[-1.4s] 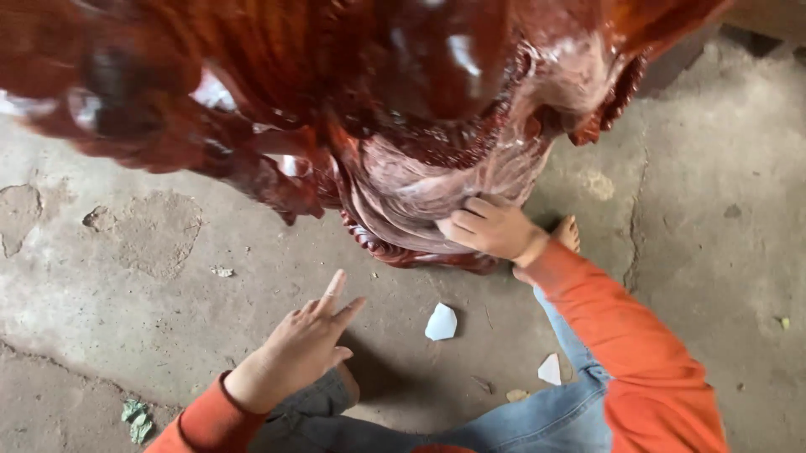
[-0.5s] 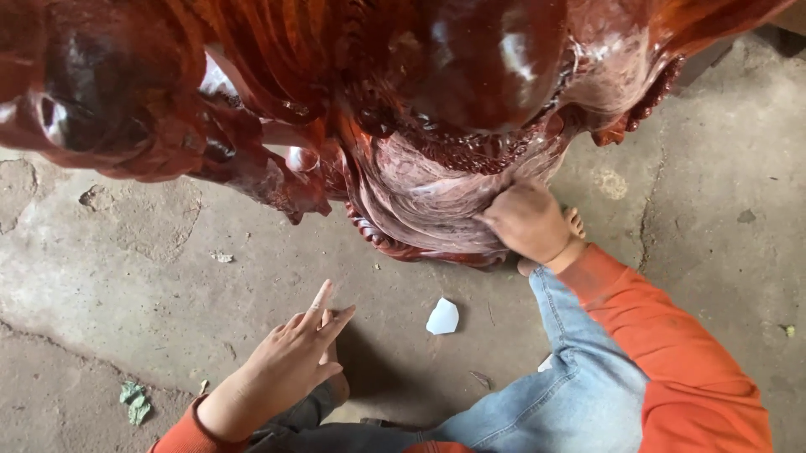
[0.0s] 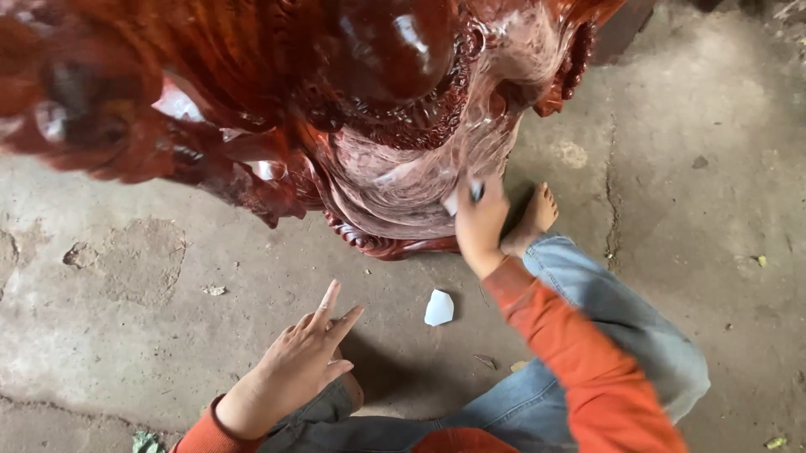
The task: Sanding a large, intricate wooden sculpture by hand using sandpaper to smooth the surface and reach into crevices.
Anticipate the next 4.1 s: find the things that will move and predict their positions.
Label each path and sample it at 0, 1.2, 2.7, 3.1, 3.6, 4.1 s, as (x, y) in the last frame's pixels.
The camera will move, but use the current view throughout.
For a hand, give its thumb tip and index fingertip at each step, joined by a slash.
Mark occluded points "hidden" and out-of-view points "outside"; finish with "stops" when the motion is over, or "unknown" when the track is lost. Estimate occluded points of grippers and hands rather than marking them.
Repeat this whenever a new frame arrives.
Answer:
small folded piece of sandpaper: (466, 195) (482, 181) (512, 162) (492, 161) (481, 182) (466, 171)
right hand: (461, 178)/(471, 192) (471, 176)/(476, 184) (497, 156)/(497, 154) (472, 146)/(484, 165) (468, 175)/(477, 182) (449, 168)/(459, 171)

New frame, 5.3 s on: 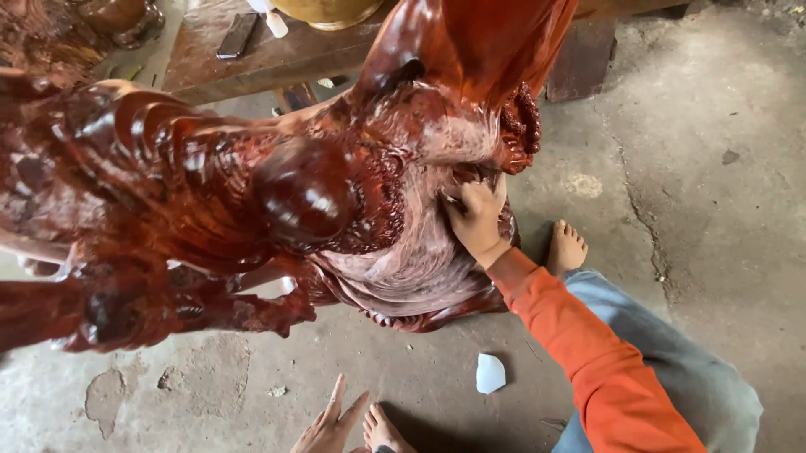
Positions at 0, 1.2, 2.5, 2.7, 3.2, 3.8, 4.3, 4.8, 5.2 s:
small folded piece of sandpaper: (453, 198) (452, 194) (459, 183) (455, 186) (444, 195) (443, 201) (440, 205) (437, 208) (434, 210)
left hand: (369, 449)/(364, 396) (424, 292)/(437, 274) (413, 295)/(424, 274) (415, 296)/(427, 275) (416, 296)/(427, 277) (413, 295)/(424, 274) stops
right hand: (445, 201)/(447, 194) (459, 203)/(453, 191) (456, 187)/(460, 184) (451, 184)/(459, 188) (446, 198)/(438, 196) (446, 207)/(455, 210) (437, 195)/(438, 193) (438, 200)/(433, 199) (433, 206)/(426, 206)

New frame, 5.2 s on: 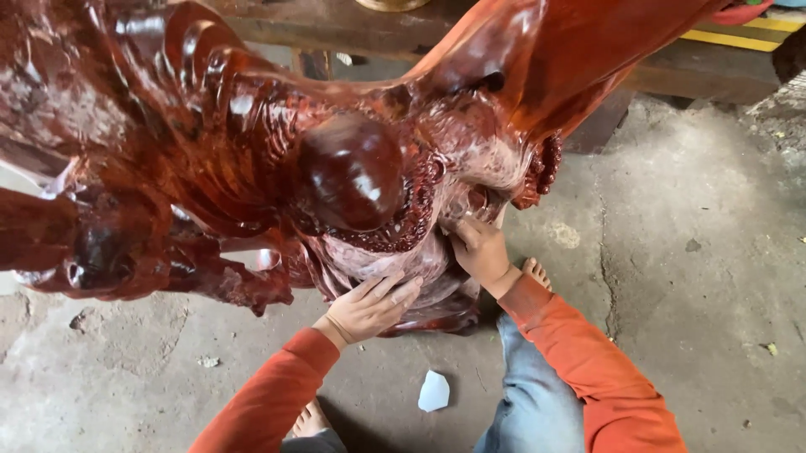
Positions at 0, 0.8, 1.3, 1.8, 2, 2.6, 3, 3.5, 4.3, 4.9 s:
small folded piece of sandpaper: (450, 228) (456, 220) (547, 307) (560, 425) (526, 398) (447, 393) (464, 430) (462, 411) (361, 335) (365, 343)
left hand: (402, 310)/(419, 288) (403, 309)/(423, 290) (394, 318)/(420, 298) (338, 309)/(360, 284) (314, 313)/(323, 289) outside (348, 436)/(341, 428) outside/(429, 415) (370, 319)/(342, 316) (377, 312)/(356, 283)
right hand: (449, 223)/(444, 222) (455, 224)/(451, 220) (541, 312)/(545, 306) (537, 422)/(547, 419) (509, 399)/(519, 393) (446, 416)/(453, 396) (449, 436)/(460, 421) (470, 397)/(476, 368) (376, 293)/(352, 298) (358, 246)/(294, 213)

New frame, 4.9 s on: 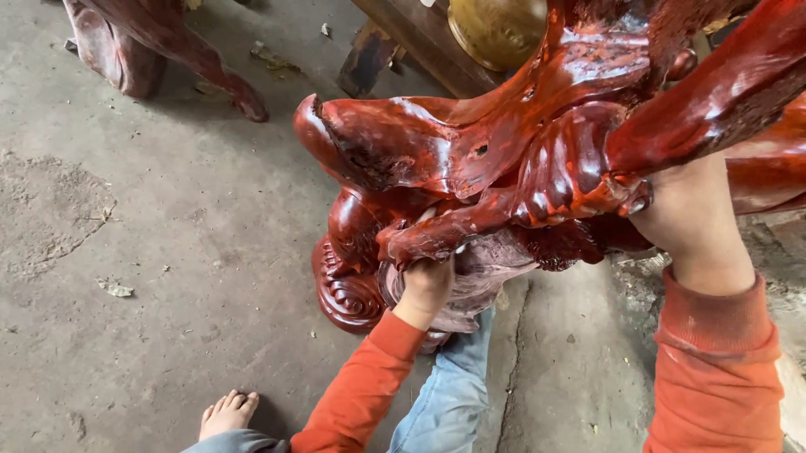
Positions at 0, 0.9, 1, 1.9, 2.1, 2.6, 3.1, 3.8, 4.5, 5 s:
small folded piece of sandpaper: (458, 249) (454, 237) (489, 231) (485, 247) (482, 247) (465, 253) (446, 253) (423, 253) hidden hidden
left hand: (487, 228)/(487, 199) (450, 230)/(442, 220) (481, 220)/(486, 204) (489, 240)/(490, 224) (480, 241)/(477, 224) (459, 243)/(464, 231) (436, 257)/(439, 246) (425, 260)/(431, 245) (421, 243)/(416, 227) (422, 239)/(416, 224)
right hand: (594, 168)/(607, 123) (602, 154)/(601, 132) (604, 155)/(603, 130) (613, 160)/(601, 135) (609, 154)/(609, 127) (614, 155)/(612, 125) (613, 154)/(613, 131) (617, 139)/(618, 116) (618, 137)/(618, 131) (607, 137)/(618, 139)

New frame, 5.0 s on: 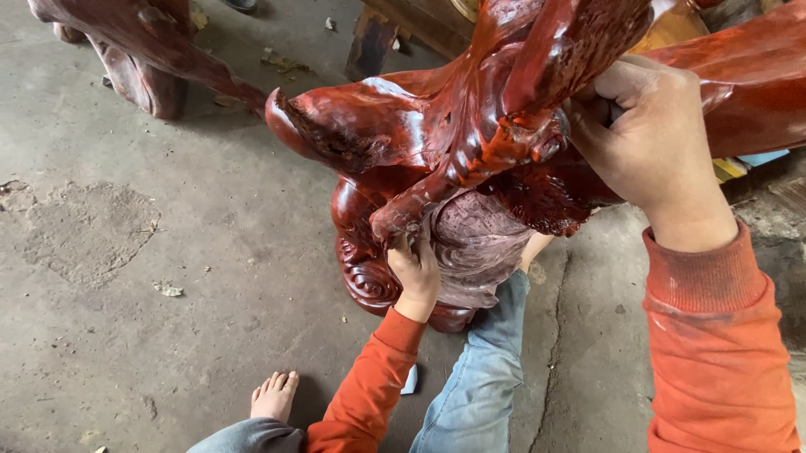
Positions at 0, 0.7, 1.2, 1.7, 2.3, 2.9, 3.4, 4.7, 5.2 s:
small folded piece of sandpaper: hidden hidden hidden (425, 246) (421, 247) (420, 245) (442, 255) (426, 236) (440, 250)
left hand: (423, 228)/(415, 215) (422, 217)/(410, 205) (418, 226)/(421, 226) (445, 248)/(436, 244) (433, 242)/(427, 238) (433, 239)/(424, 244) (451, 253)/(448, 244) (435, 218)/(433, 230) (447, 245)/(446, 239)
right hand: (574, 104)/(584, 105) (603, 100)/(607, 109) (581, 98)/(566, 78) (584, 90)/(574, 80) (557, 98)/(557, 76) (563, 100)/(562, 76) (573, 84)/(570, 66) (579, 83)/(570, 66) (569, 82)/(567, 65)

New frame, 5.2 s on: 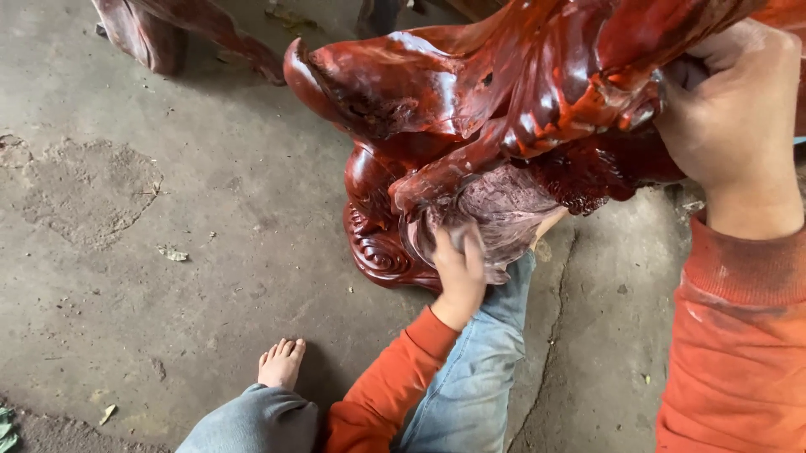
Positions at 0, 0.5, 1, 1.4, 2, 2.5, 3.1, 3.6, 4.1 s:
small folded piece of sandpaper: (457, 235) (448, 227) (466, 237) (457, 233) (451, 233) (431, 220) (430, 224) (411, 218) (450, 234)
left hand: (465, 231)/(464, 224) (463, 223)/(443, 212) (490, 231)/(476, 227) (471, 218)/(466, 228) (466, 221)/(459, 218) (446, 212)/(435, 203) (450, 202)/(435, 203) (422, 209)/(425, 226) (456, 224)/(463, 224)
right hand: (635, 56)/(637, 36) (661, 71)/(630, 46) (670, 60)/(645, 37) (664, 69)/(644, 48) (654, 65)/(642, 46) (624, 60)/(628, 49) (575, 70)/(589, 57) (625, 90)/(647, 82) (637, 61)/(671, 79)

